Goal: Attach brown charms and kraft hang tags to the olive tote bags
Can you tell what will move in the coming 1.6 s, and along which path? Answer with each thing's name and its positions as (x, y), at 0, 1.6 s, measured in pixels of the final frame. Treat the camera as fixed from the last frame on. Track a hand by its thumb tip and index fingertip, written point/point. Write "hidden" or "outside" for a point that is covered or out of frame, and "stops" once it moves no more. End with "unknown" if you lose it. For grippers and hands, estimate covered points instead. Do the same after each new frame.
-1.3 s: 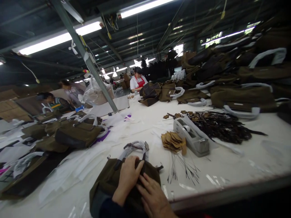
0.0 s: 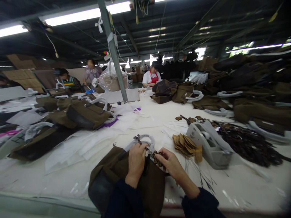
brown charm with strap: (157, 160) (149, 172)
left hand: (145, 150)/(149, 146) (142, 168)/(144, 167)
right hand: (155, 154)/(158, 158) (156, 178)/(151, 175)

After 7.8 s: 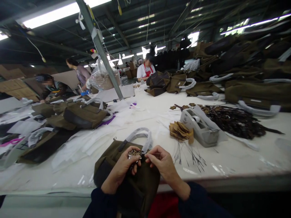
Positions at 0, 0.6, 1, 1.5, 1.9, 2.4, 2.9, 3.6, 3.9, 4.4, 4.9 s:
brown charm with strap: (135, 156) (134, 154) (140, 161) (141, 161) (143, 162) (145, 163) (149, 158) (148, 161) stops
thin white plastic loop fastener: (152, 155) (162, 179) (155, 185) (163, 172) (161, 170) (157, 165) (164, 152) hidden hidden hidden hidden
left hand: (141, 155)/(140, 151) (140, 152)/(140, 152) (141, 154)/(143, 151) (141, 153)/(140, 154) (140, 155)/(142, 156) (143, 155)/(143, 157) (140, 151)/(139, 154) (142, 155)/(139, 156) (142, 154)/(139, 155) (139, 156)/(142, 154) (140, 154)/(140, 156)
right hand: (147, 154)/(150, 156) (147, 158)/(144, 160) (147, 158)/(146, 161) (148, 155)/(147, 157) (148, 155)/(148, 157) (147, 154)/(148, 157) (157, 144)/(151, 142) (147, 153)/(149, 157) (147, 152)/(148, 157) (147, 154)/(146, 155) (147, 152)/(146, 152)

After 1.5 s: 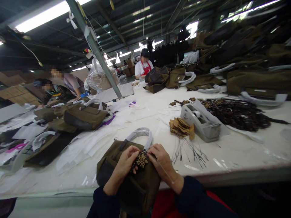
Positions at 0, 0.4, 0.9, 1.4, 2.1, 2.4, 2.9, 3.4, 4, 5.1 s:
olive tote bag with wrapped handles: (130, 179) (131, 177) (132, 175) (133, 175) (131, 177) (131, 177) (131, 176) (131, 176) (131, 176) (133, 170)
brown charm with strap: (141, 160) (143, 160) (146, 161) (148, 156) (148, 160) (149, 160) (146, 160) (147, 160) (152, 158) (146, 151)
thin white plastic loop fastener: (164, 170) (161, 168) (158, 163) (164, 150) hidden hidden hidden hidden hidden hidden
left hand: (141, 152)/(140, 153) (140, 153)/(142, 155) (143, 153)/(143, 156) (139, 150)/(139, 153) (142, 153)/(139, 154) (142, 153)/(139, 154) (139, 155)/(142, 152) (139, 153)/(140, 155) (144, 159)/(144, 160) (146, 146)/(148, 146)
right hand: (148, 153)/(147, 156) (148, 153)/(148, 155) (147, 152)/(149, 155) (156, 142)/(150, 141) (147, 151)/(149, 155) (147, 151)/(148, 155) (147, 153)/(146, 153) (147, 151)/(146, 150) (147, 147)/(148, 151) (149, 147)/(147, 147)

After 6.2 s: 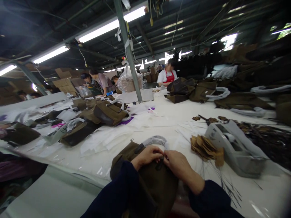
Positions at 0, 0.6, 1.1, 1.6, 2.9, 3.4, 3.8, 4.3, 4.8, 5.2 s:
brown charm with strap: (162, 160) (160, 162) (170, 167) (174, 169) (169, 162) (169, 162) (173, 164) (179, 168) (187, 173) (163, 169)
left hand: (165, 157)/(166, 157) (161, 158)/(162, 158) (163, 154)/(163, 154) (169, 162)/(166, 159) (170, 161)/(169, 163) (170, 161)/(169, 163) (170, 162)/(168, 163) (164, 163)/(164, 161) (168, 183)/(169, 177) (162, 166)/(167, 172)
right hand: (166, 158)/(165, 159) (164, 157)/(164, 161) (173, 161)/(171, 161) unknown

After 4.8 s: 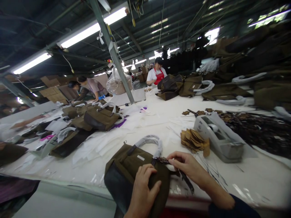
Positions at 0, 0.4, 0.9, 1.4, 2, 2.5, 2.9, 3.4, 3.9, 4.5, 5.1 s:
olive tote bag with wrapped handles: (135, 179) (136, 179) (140, 174) (136, 182) (138, 185) (139, 186) (139, 186) (138, 184) (137, 185) (138, 184) (135, 185)
brown charm with strap: (175, 168) (152, 168) (151, 167) (149, 168) (150, 166) (150, 165) (151, 164) (151, 167) (149, 173) (150, 168) (148, 171)
left hand: (157, 181)/(159, 175) (150, 165)/(156, 170) (149, 166)/(154, 168) (147, 161)/(149, 171) (150, 168)/(147, 172) (151, 171)/(146, 173) (150, 168)/(144, 160) (150, 169)/(149, 171) (150, 169)/(150, 172) (149, 167)/(149, 172) (149, 166)/(150, 171)
right hand: (167, 161)/(166, 163) (151, 182)/(148, 177) (166, 161)/(162, 157) unknown

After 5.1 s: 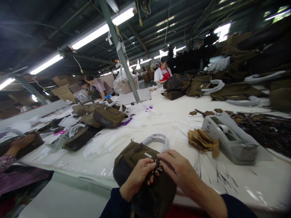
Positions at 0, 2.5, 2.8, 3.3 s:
olive tote bag with wrapped handles: (145, 179) hidden (138, 164) (133, 159)
brown charm with strap: (157, 167) hidden (156, 163) (156, 160)
white wrapping paper sheet: hidden (141, 120) (148, 152) (144, 150)
right hand: (163, 161)/(156, 158) (149, 121)/(149, 121) (153, 144)/(150, 142) (150, 152)/(152, 154)

